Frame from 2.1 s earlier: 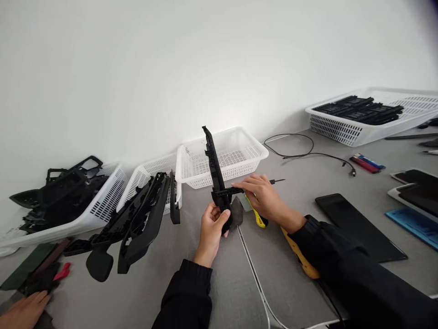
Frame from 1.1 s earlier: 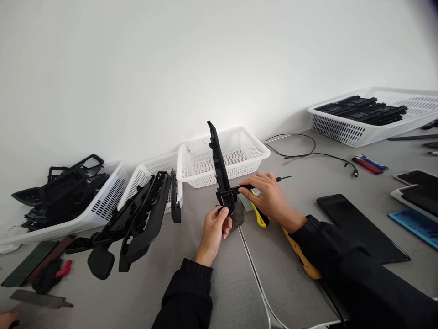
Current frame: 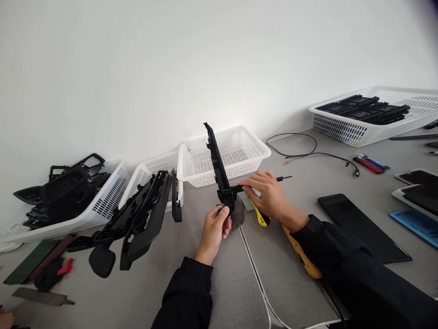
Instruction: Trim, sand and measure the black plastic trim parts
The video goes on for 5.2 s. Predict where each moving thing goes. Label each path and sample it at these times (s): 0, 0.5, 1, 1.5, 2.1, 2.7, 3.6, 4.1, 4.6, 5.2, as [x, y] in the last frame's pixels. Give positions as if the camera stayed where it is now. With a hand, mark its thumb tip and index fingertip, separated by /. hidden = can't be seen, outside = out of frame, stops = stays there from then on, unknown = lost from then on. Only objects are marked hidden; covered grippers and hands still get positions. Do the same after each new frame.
long black plastic trim part: [219, 173] [219, 173] [219, 174] [220, 173] [232, 220] [218, 234] [224, 246] [218, 249] [224, 249] [223, 250]
black caliper: [250, 186] [249, 185] [250, 185] [252, 181] [248, 191] [254, 186] [266, 184] [260, 190] stops
yellow and black utility knife: [259, 213] [259, 213] [259, 213] [259, 213] [259, 213] [259, 213] [259, 213] [259, 213] [259, 207] [238, 204]
left hand: [229, 206]/[226, 219] [229, 207]/[227, 221] [230, 207]/[223, 221] [229, 207]/[233, 208] [227, 206]/[228, 205] [211, 203]/[221, 209] [211, 202]/[225, 199] [213, 201]/[223, 214] [221, 204]/[224, 198] [224, 213]/[224, 205]
right hand: [243, 186]/[236, 188] [243, 186]/[236, 188] [243, 187]/[236, 188] [247, 181]/[242, 176] [242, 190]/[239, 190] [245, 187]/[248, 187] [260, 183]/[261, 180] [246, 198]/[255, 198] [257, 199]/[259, 200] [239, 201]/[234, 200]

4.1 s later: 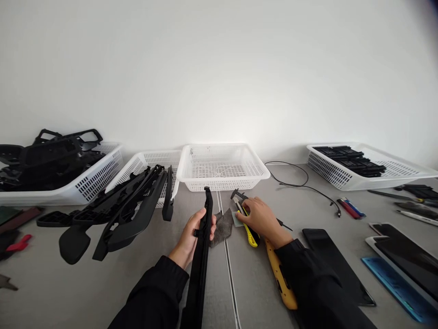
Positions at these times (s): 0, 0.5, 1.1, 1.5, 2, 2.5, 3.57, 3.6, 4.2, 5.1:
yellow and black utility knife: [249, 228] [252, 223] [236, 215] [239, 213] [241, 212] [240, 215] [238, 216] stops
left hand: [207, 207]/[213, 222] [214, 212]/[216, 207] [215, 222]/[216, 214] [215, 226]/[218, 206] [215, 230]/[221, 210] stops
right hand: [237, 213]/[246, 214] [247, 216]/[249, 217] [231, 213]/[227, 212] [232, 212]/[239, 218] [235, 208]/[242, 215] [233, 214]/[240, 220] [231, 217]/[240, 222] stops

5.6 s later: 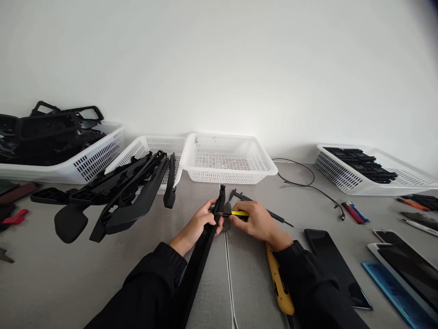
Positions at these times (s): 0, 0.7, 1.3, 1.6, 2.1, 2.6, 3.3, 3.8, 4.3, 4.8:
yellow and black utility knife: [242, 214] [241, 216] [240, 214] [240, 212] [242, 206] [241, 208] [244, 202] stops
left hand: [215, 222]/[222, 201] [215, 209]/[222, 202] [213, 200]/[221, 201] [212, 200]/[220, 199] [214, 203]/[220, 200] [214, 207]/[219, 200] [215, 213]/[219, 201] stops
right hand: [231, 215]/[238, 220] [230, 217]/[240, 222] [230, 218]/[240, 222] [230, 214]/[239, 222] [231, 204]/[238, 212] [231, 207]/[240, 215] [235, 200]/[240, 207] stops

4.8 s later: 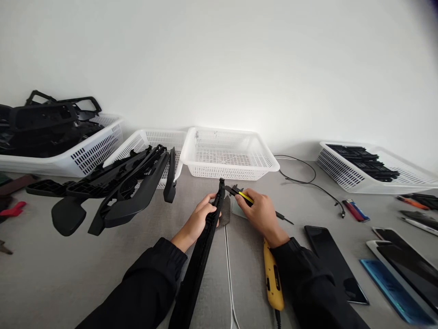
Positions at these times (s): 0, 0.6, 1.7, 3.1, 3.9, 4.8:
yellow and black utility knife: [246, 197] [244, 199] [240, 207] [242, 205] [242, 207] [238, 213]
left hand: [216, 206]/[221, 197] [215, 202]/[221, 196] [214, 197]/[221, 196] [213, 193]/[223, 197] stops
right hand: [237, 195]/[241, 202] [236, 198]/[242, 206] [230, 207]/[239, 214] [233, 205]/[240, 211] [233, 207]/[242, 213] [229, 214]/[242, 219]

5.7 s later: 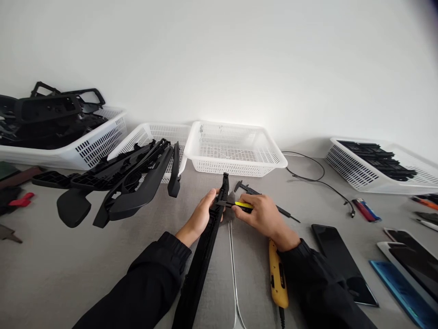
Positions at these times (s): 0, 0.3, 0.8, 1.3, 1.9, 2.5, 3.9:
yellow and black utility knife: [244, 206] [246, 204] [249, 202] [251, 200] [253, 197] stops
right hand: [235, 206]/[248, 213] [236, 204]/[251, 209] [239, 202]/[254, 207] [241, 198]/[255, 205] [244, 195]/[255, 203] [246, 193]/[257, 202] [245, 193]/[253, 202]

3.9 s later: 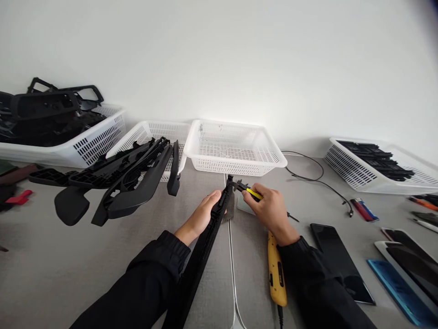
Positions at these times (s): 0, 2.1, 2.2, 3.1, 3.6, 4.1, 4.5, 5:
long black plastic trim part: [203, 246] [211, 240] [211, 240] [205, 240] [207, 250] stops
yellow and black utility knife: [255, 195] [244, 203] [244, 203] [252, 187] [252, 183] stops
left hand: [221, 190]/[231, 194] [215, 186]/[217, 195] unknown
right hand: [245, 192]/[253, 201] [233, 203]/[247, 209] [234, 202]/[247, 209] [248, 194]/[234, 192] [244, 196]/[234, 198] [241, 198]/[229, 198] [241, 198]/[228, 199] [242, 198]/[231, 201]

